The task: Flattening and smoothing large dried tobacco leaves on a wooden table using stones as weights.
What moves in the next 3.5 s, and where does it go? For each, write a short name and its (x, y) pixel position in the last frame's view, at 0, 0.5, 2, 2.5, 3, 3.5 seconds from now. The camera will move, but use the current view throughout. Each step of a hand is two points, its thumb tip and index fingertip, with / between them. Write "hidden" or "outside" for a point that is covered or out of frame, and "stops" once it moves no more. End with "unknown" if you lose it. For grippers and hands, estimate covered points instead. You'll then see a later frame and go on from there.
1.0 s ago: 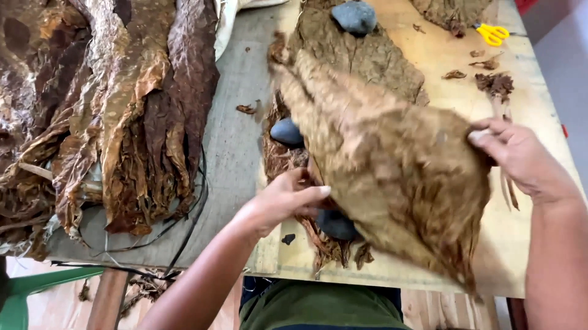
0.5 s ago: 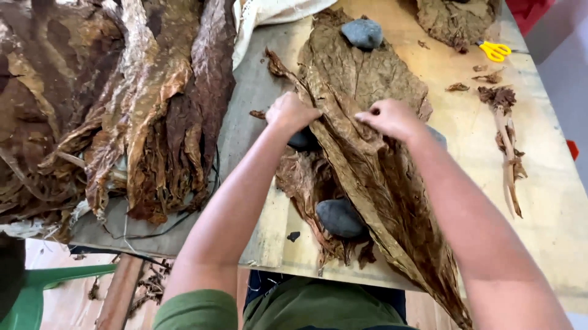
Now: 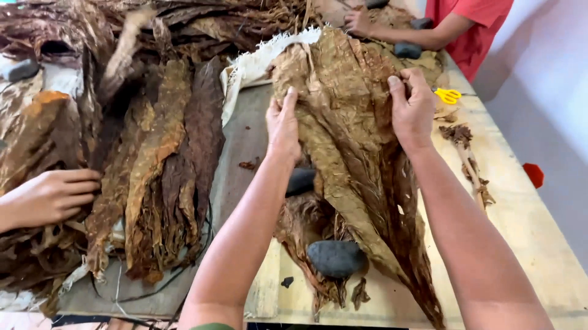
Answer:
large dried tobacco leaf: (360, 151) (367, 128) (373, 174) (338, 189) (330, 182) (346, 178)
left hand: (287, 97)/(286, 99) (282, 92)/(281, 95) (309, 98)/(291, 74) (297, 121)/(300, 100) (283, 102)/(280, 84) (307, 50)/(304, 53)
right hand: (394, 75)/(396, 75) (439, 70)/(443, 68) (432, 96)/(443, 75) (299, 90)/(281, 79) (304, 82)/(300, 80) (301, 71)/(318, 56)

